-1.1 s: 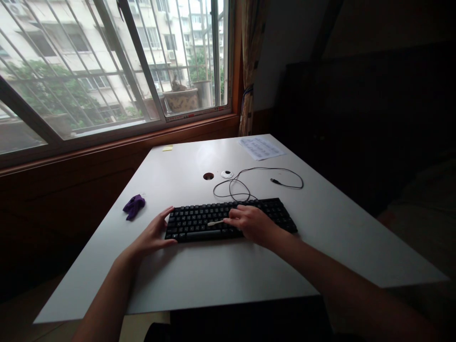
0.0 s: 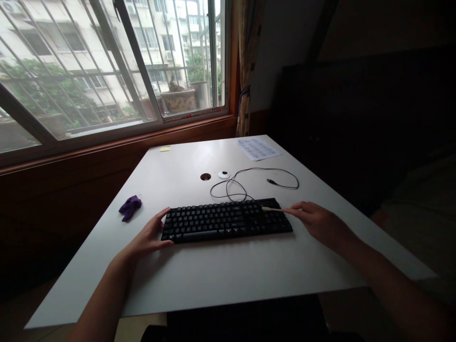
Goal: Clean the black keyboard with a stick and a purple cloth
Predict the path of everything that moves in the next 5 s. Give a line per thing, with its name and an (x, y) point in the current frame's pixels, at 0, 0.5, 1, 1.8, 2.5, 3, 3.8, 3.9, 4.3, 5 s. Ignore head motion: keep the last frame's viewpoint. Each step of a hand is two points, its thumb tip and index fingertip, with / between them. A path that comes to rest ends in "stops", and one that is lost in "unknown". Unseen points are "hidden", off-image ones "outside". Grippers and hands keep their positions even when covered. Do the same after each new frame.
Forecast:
small pale cleaning brush stick: (277, 210) (185, 219) (191, 218) (274, 212) (259, 203) (178, 216) (227, 211) (238, 209) (286, 205) (211, 204)
right hand: (303, 217)/(281, 211) (205, 220)/(190, 219) (205, 217)/(194, 219) (301, 211)/(278, 211) (280, 208)/(263, 205) (195, 216)/(181, 216) (245, 208)/(231, 211) (258, 207)/(241, 210) (309, 204)/(289, 205) (232, 205)/(215, 203)

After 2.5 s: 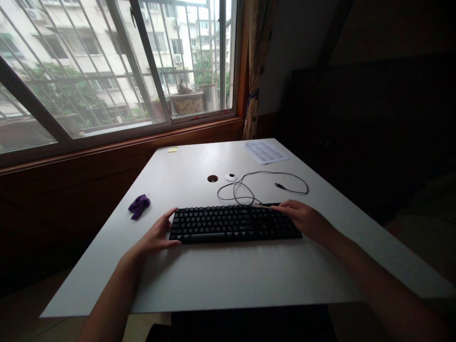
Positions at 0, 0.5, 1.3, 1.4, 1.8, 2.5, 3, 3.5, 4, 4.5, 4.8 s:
small pale cleaning brush stick: (267, 207) (186, 217) (234, 214) (245, 213) (295, 210) (219, 206) (187, 209) (226, 209) (301, 206) (256, 206) (229, 206)
right hand: (289, 213)/(272, 209) (202, 217)/(189, 217) (253, 212)/(238, 213) (266, 211)/(249, 213) (319, 210)/(298, 211) (240, 208)/(223, 205) (200, 211)/(191, 211) (244, 210)/(230, 210) (332, 208)/(305, 207) unknown

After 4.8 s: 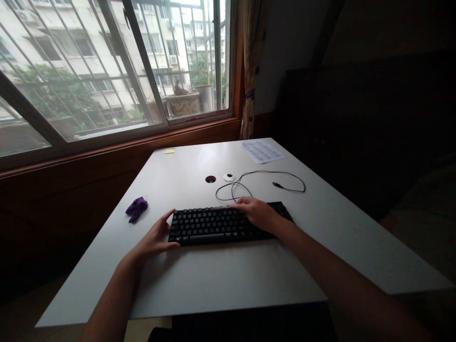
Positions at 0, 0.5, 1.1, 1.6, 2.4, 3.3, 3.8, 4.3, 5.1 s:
small pale cleaning brush stick: (228, 206) (186, 211) (259, 206) (270, 201) (188, 218) (313, 208) (218, 217) (184, 223) (248, 217)
right hand: (246, 210)/(230, 207) (202, 211)/(192, 214) (277, 208)/(262, 208) (285, 202)/(273, 201) (201, 219)/(192, 220) (331, 212)/(315, 212) (238, 219)/(222, 217) (197, 223)/(189, 225) (269, 215)/(251, 217)

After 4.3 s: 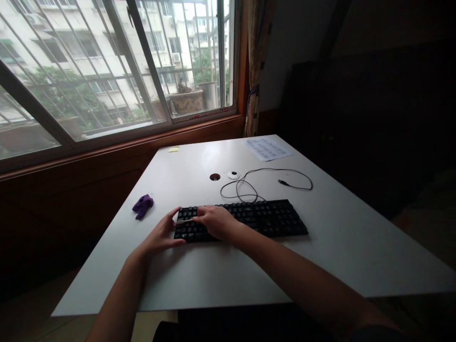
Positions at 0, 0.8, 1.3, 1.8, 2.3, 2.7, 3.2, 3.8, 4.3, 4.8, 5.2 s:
small pale cleaning brush stick: (189, 220) (253, 215) (305, 213) (303, 205) (213, 224) (188, 226) (247, 220) (322, 218) (238, 223) (187, 231) (225, 229)
right hand: (201, 220)/(194, 222) (274, 213)/(256, 214) (328, 213)/(311, 214) (327, 210)/(309, 206) (233, 225)/(217, 224) (200, 228)/(193, 227) (268, 218)/(250, 219) (348, 216)/(326, 218) (261, 226)/(243, 223) (202, 233)/(192, 231) (245, 228)/(231, 229)

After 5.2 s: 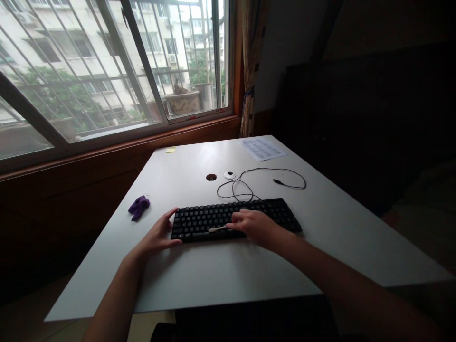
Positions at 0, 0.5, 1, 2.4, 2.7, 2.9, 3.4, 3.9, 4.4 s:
small pale cleaning brush stick: (222, 228) (307, 221) (291, 214) (225, 229) (276, 223) (302, 222) (276, 222) (194, 230) (219, 229)
right hand: (241, 227)/(227, 228) (333, 219)/(312, 220) (316, 219)/(298, 215) (243, 229)/(230, 228) (302, 222)/(280, 223) (331, 221)/(307, 223) (302, 224)/(283, 222) (211, 230)/(199, 229) (237, 229)/(225, 228)

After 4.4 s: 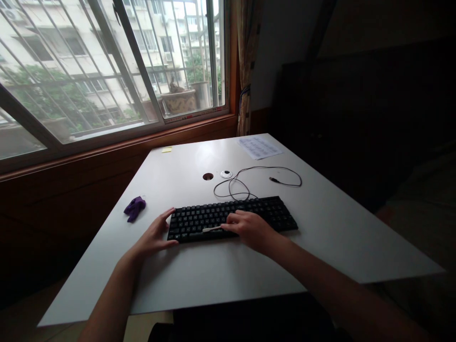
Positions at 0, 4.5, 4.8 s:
small pale cleaning brush stick: (216, 228) (279, 209) (283, 207)
right hand: (234, 228)/(221, 227) (300, 205)/(285, 208) (301, 208)/(288, 207)

